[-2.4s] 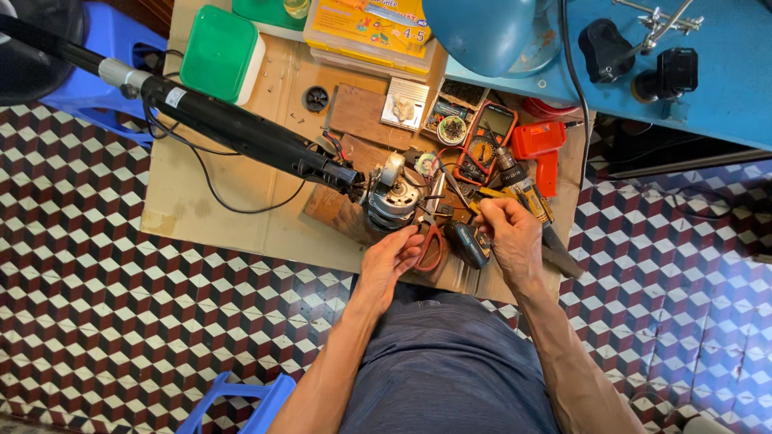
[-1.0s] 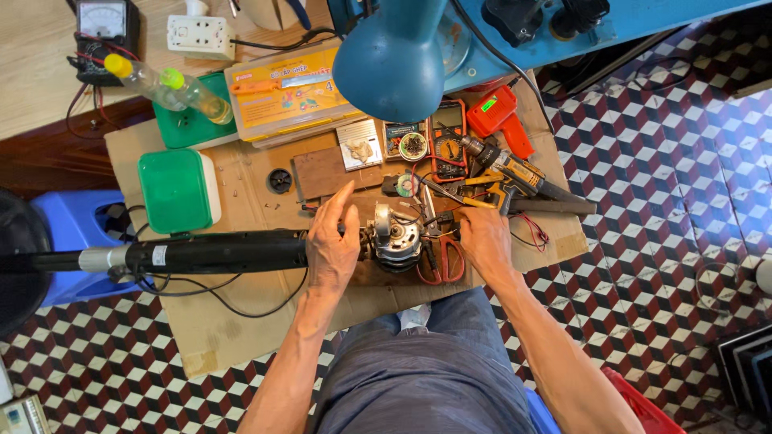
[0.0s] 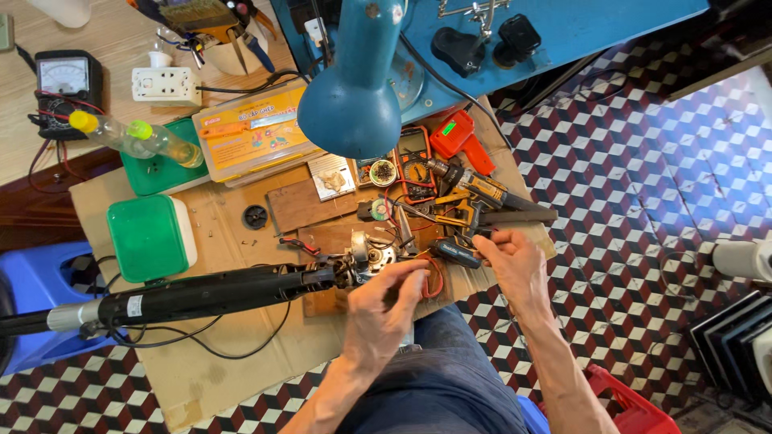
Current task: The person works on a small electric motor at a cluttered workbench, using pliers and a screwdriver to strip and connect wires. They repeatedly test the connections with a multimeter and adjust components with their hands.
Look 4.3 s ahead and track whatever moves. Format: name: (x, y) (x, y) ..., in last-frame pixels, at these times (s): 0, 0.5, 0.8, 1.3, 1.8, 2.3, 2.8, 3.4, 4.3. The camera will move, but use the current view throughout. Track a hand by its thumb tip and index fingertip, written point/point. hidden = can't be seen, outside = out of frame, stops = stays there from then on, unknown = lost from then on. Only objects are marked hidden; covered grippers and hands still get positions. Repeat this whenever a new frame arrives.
thin motor wires with small black capacitor: (425, 259) (446, 256) (444, 266) (430, 259) (431, 256) (432, 251) (428, 251) (426, 251) (431, 257)
left hand: (415, 278)/(418, 262) (441, 266)/(446, 261) (454, 295)/(452, 289) (445, 286)/(439, 280) (446, 279)/(443, 276) (443, 273)/(443, 265) (439, 273)/(439, 267) (431, 271)/(436, 273) (431, 269)/(436, 280)
right hand: (477, 238)/(483, 239) (465, 285)/(464, 286) (486, 255)/(479, 257) (453, 258)/(443, 252) (454, 259)/(439, 248) (453, 259)/(438, 247) (442, 263)/(430, 248) (434, 259)/(427, 248) (445, 278)/(434, 271)

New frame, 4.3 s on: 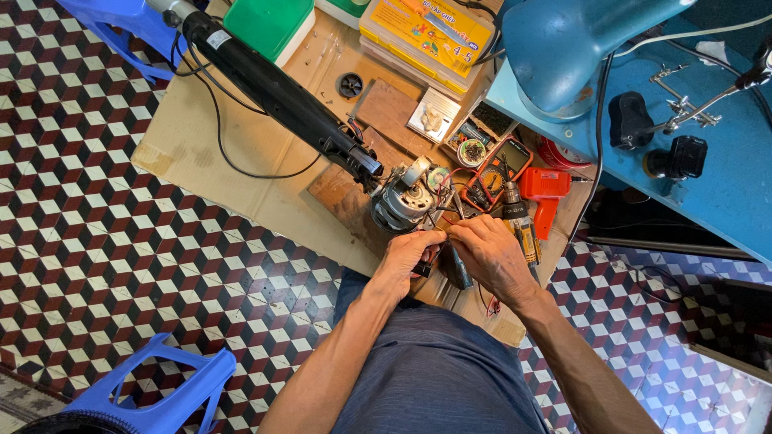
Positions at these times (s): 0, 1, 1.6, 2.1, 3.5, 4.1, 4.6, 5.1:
right hand: (452, 243)/(451, 229) (455, 251)/(460, 228) (453, 241)/(455, 233) (459, 238)/(463, 224) (456, 240)/(455, 230) (462, 230)/(455, 236) (561, 287)/(549, 285) (543, 334)/(527, 336)

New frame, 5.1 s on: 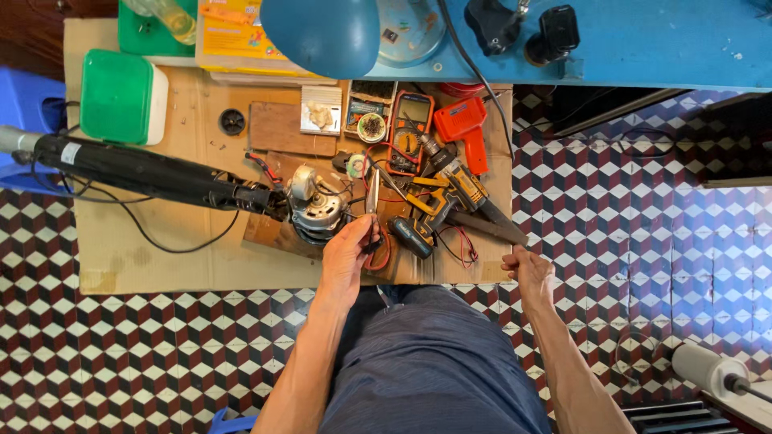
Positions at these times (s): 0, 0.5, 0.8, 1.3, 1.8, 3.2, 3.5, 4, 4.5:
yellow and black cordless drill: (450, 199) (450, 199) (450, 199) (450, 199) (447, 194) (645, 128) (653, 24) (647, 4) (647, 4)
orange soldering gun: (463, 122) (463, 122) (463, 122) (463, 122) (463, 122) (463, 122) (463, 122) (461, 122) (469, 143)
left hand: (363, 221)/(374, 220) (359, 220)/(371, 220) (355, 218)/(367, 213) (364, 229)/(371, 215) (371, 233)/(376, 215) (372, 233)/(374, 217) (375, 231)/(377, 215) (377, 238)/(378, 220) (378, 239)/(378, 219)
right hand: (518, 249)/(508, 256) (497, 220)/(511, 203) (495, 181)/(494, 166) (435, 213)/(435, 214) (481, 210)/(486, 194) (606, 156)/(608, 164) (642, 45)/(646, 52) (464, 148)/(494, 132) (478, 170)/(493, 139)

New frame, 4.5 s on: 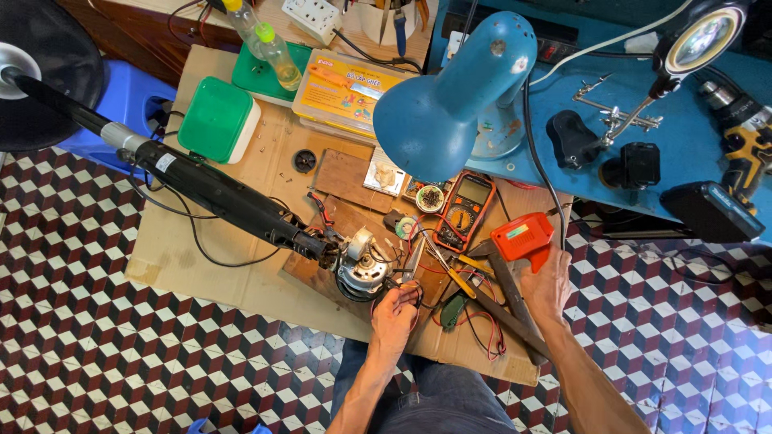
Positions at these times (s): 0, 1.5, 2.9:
orange soldering gun: (525, 239) (478, 234) (471, 201)
right hand: (527, 267)/(550, 242) (446, 241)/(449, 244) (436, 201)/(436, 216)

